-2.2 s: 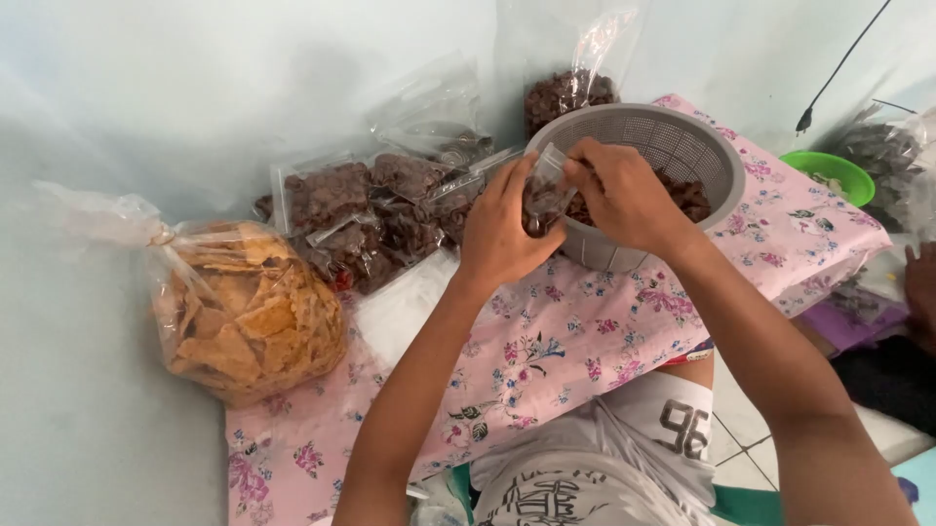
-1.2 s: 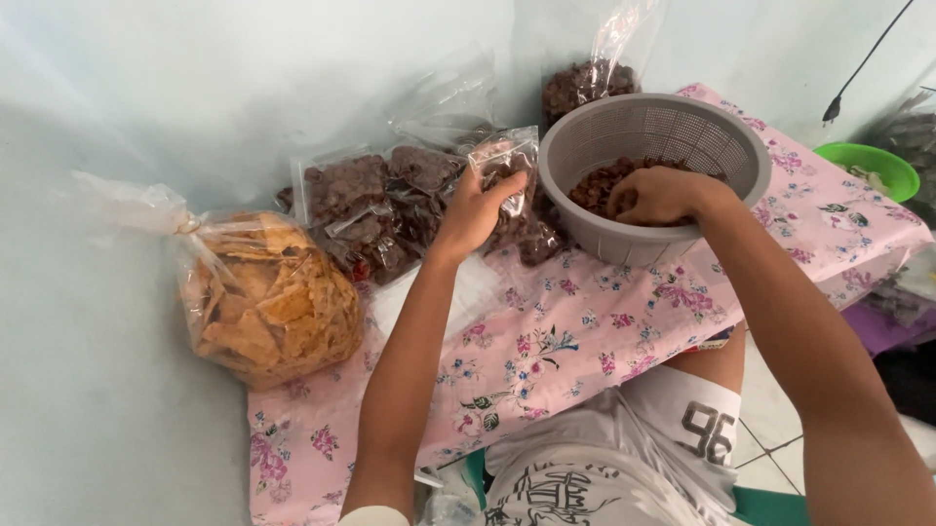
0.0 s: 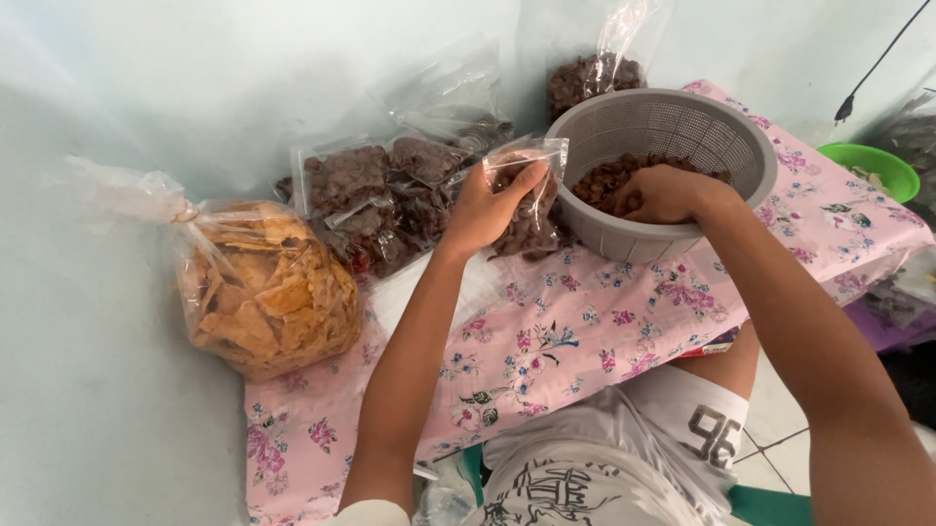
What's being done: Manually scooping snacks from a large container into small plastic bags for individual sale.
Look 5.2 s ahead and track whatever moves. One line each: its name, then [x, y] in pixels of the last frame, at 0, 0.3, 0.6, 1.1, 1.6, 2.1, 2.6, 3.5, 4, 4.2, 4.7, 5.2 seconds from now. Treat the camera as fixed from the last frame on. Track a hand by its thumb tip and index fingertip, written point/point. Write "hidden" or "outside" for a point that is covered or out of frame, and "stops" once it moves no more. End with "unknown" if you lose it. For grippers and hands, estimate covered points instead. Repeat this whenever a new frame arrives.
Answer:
small clear zip bag of brown snacks: [526, 193] [514, 189] [515, 187] [527, 187] [554, 194] [560, 221] [561, 217] [533, 175] [547, 154] [542, 151] [551, 164] [558, 172]
left hand: [543, 165]/[542, 179] [536, 160]/[531, 161] [552, 208]/[504, 145] [550, 197]/[523, 141] [582, 215]/[566, 153] [566, 242]/[564, 168] [593, 220]/[576, 162] [554, 179]/[531, 145] [568, 173]/[541, 135] [535, 139]/[506, 106] [529, 146]/[534, 140] [528, 145]/[533, 124]
right hand: [618, 224]/[619, 212] [616, 223]/[611, 211] [608, 224]/[605, 213] [608, 191]/[609, 183] [589, 145]/[590, 125] [554, 174]/[548, 157] [543, 153]/[540, 160] [625, 119]/[620, 104] [621, 200]/[623, 191] [619, 206]/[622, 195] [625, 200]/[629, 189] [608, 206]/[619, 191]

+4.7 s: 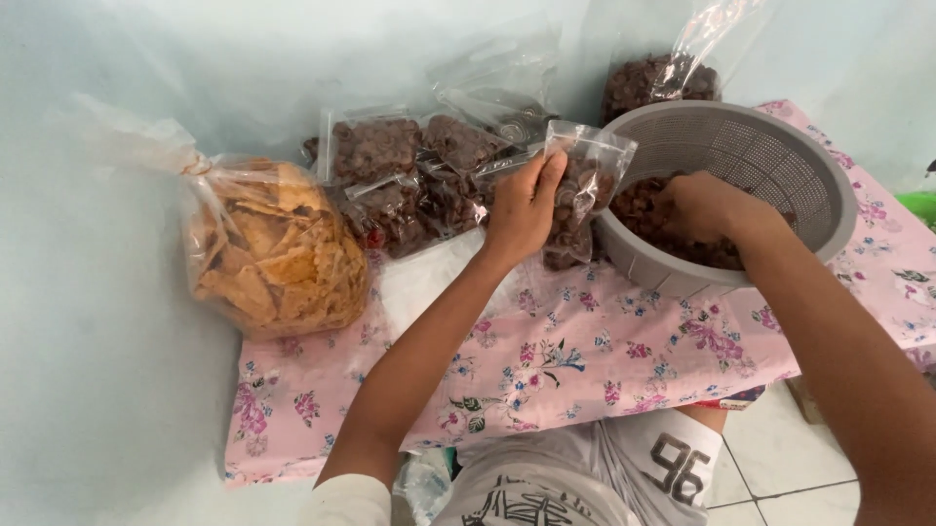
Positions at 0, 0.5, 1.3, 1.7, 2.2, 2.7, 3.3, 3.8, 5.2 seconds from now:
small clear zip bag of brown snacks: [582, 183] [587, 193] [601, 222] [602, 229] [581, 224] [563, 214] [560, 210] [551, 206] [579, 255]
left hand: [561, 160]/[569, 153] [559, 160]/[571, 135] [587, 188]/[595, 170] [611, 265]/[609, 190] [578, 242]/[575, 190] [577, 203]/[576, 175] [582, 248]/[564, 180] [588, 241]/[559, 172] [593, 294]/[605, 205]
right hand: [658, 228]/[665, 217] [638, 233]/[653, 217] [666, 197]/[661, 188] [627, 194]/[624, 188] [639, 184]/[655, 178] [648, 244]/[638, 224] [641, 241]/[629, 232] [632, 246]/[624, 235] [585, 217]/[603, 206]

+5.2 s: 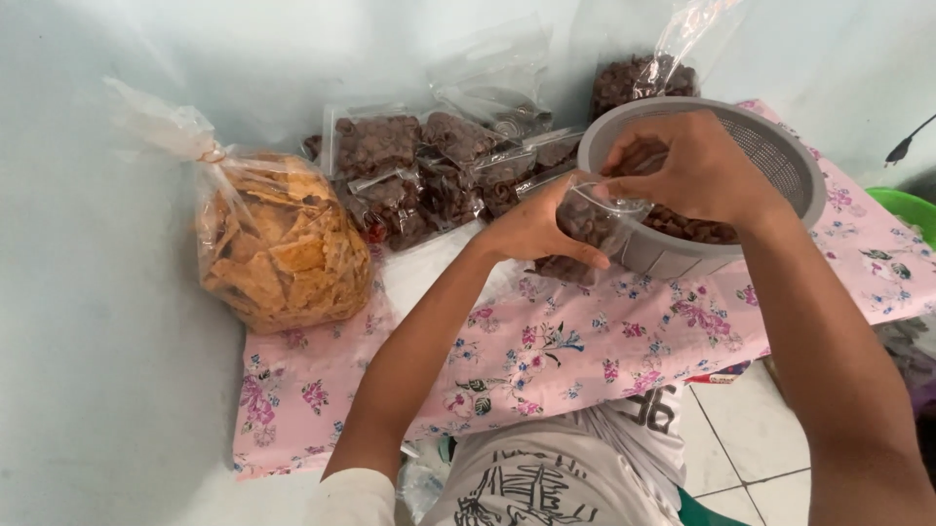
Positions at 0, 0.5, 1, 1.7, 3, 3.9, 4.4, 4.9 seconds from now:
small clear zip bag of brown snacks: [588, 229] [596, 224] [575, 188] [573, 190] [585, 227] [574, 234] [580, 228] [564, 203]
left hand: [604, 262]/[609, 185] [617, 230]/[619, 203] [604, 214]/[598, 168] [601, 220]/[584, 178] [606, 263]/[615, 214] [591, 257]/[610, 214] [607, 230]/[620, 198] [576, 166]/[585, 159]
right hand: [595, 190]/[611, 181] [633, 129]/[643, 134] [627, 216]/[620, 210] [654, 191]/[658, 180] [598, 213]/[592, 196] [622, 197]/[624, 180] [666, 233]/[662, 204] [796, 305]/[797, 270]

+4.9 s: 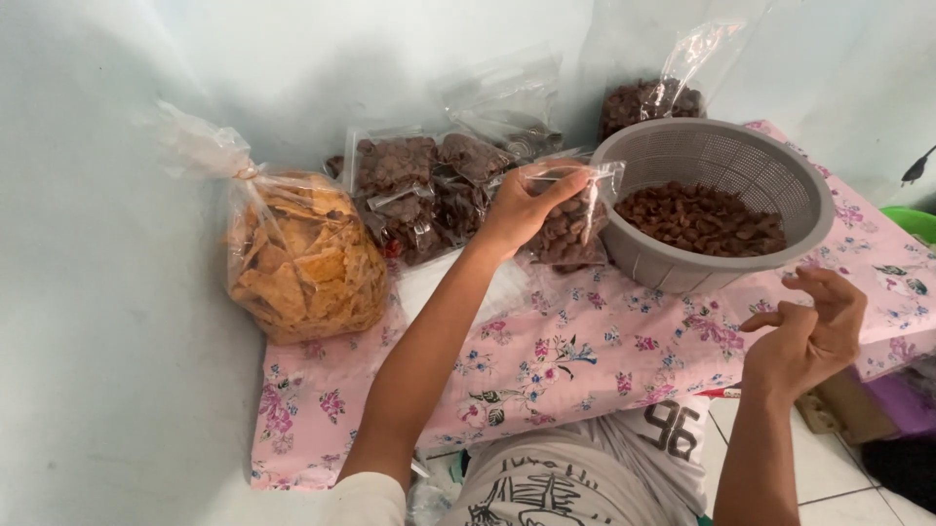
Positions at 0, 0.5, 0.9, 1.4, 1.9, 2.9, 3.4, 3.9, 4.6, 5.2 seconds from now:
small clear zip bag of brown snacks: [570, 216] [564, 220] [567, 222] [570, 217] [565, 208] [558, 210] [587, 212] [589, 232] [599, 195] [608, 189]
left hand: [581, 181]/[590, 175] [582, 190]/[587, 183] [594, 241]/[578, 188] [601, 232]/[584, 186] [577, 202]/[562, 165] [595, 249]/[532, 153] [595, 252]/[593, 187] [586, 269]/[598, 203] [592, 224]/[587, 152] [625, 244]/[596, 142]
right hand: [801, 315]/[800, 280] [851, 299]/[855, 265] [862, 271]/[863, 264] [680, 246]/[671, 221] [667, 243]/[665, 230] [669, 213]/[660, 207] [641, 169]/[635, 163] [639, 214]/[620, 199] [622, 231]/[632, 233] [625, 267]/[637, 236]

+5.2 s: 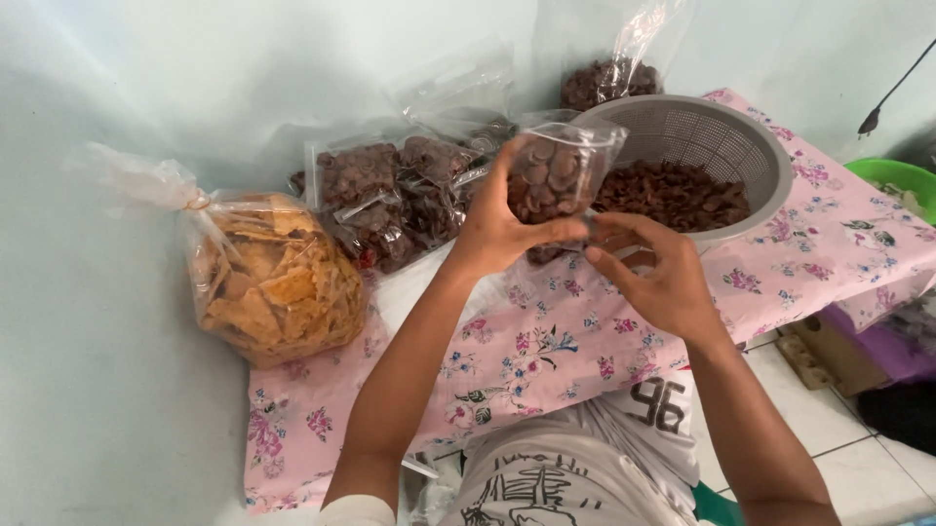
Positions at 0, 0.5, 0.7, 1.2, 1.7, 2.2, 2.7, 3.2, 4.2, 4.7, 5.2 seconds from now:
small clear zip bag of brown snacks: [559, 178] [558, 182] [557, 181] [565, 211] [581, 249] [607, 247] [606, 253] [608, 245] [525, 199] stops
left hand: [581, 232]/[542, 132] [584, 239]/[546, 144] [584, 239]/[535, 139] [576, 276]/[547, 157] [593, 278]/[598, 204] [623, 285]/[629, 215] [618, 279]/[624, 212] [624, 268]/[630, 215] [532, 173]/[535, 162] [545, 211]/[538, 156] [543, 192]/[532, 152]
right hand: [585, 254]/[595, 221] [573, 257]/[581, 245] [578, 254]/[588, 242] [619, 189]/[631, 153] [612, 277]/[616, 292] [649, 272]/[644, 228] [643, 281]/[622, 216] [638, 287]/[615, 214] [623, 186]/[639, 170] [616, 233]/[621, 219] [604, 216]/[604, 206]

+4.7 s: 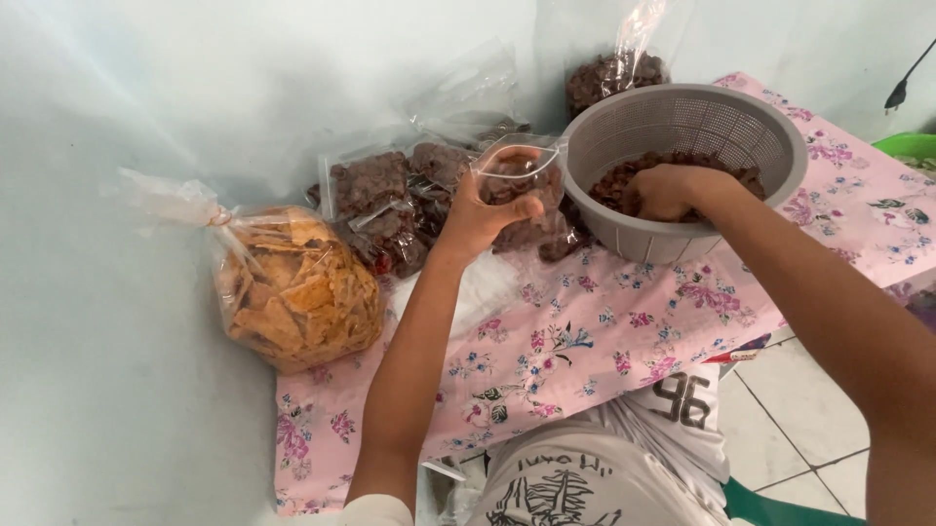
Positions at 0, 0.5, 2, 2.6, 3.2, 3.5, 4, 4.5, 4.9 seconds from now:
small clear zip bag of brown snacks: [522, 194] [530, 196] [542, 214] [537, 217] [539, 222] [540, 249] [550, 250] [551, 263] [567, 266]
left hand: [548, 212]/[540, 158] [547, 193]/[534, 155] [560, 203]/[557, 176] [551, 184]/[555, 181] [560, 195]/[550, 177] [581, 242]/[562, 214] [593, 253]/[579, 217] [586, 263]/[585, 231] [594, 287]/[600, 238]
right hand: [629, 229]/[634, 215] [616, 213]/[616, 204] [622, 227]/[615, 216] [611, 205]/[610, 198] [608, 198]/[606, 188] [592, 173]/[588, 158] [581, 212]/[578, 191] [594, 192]/[591, 188] [591, 274]/[572, 250]

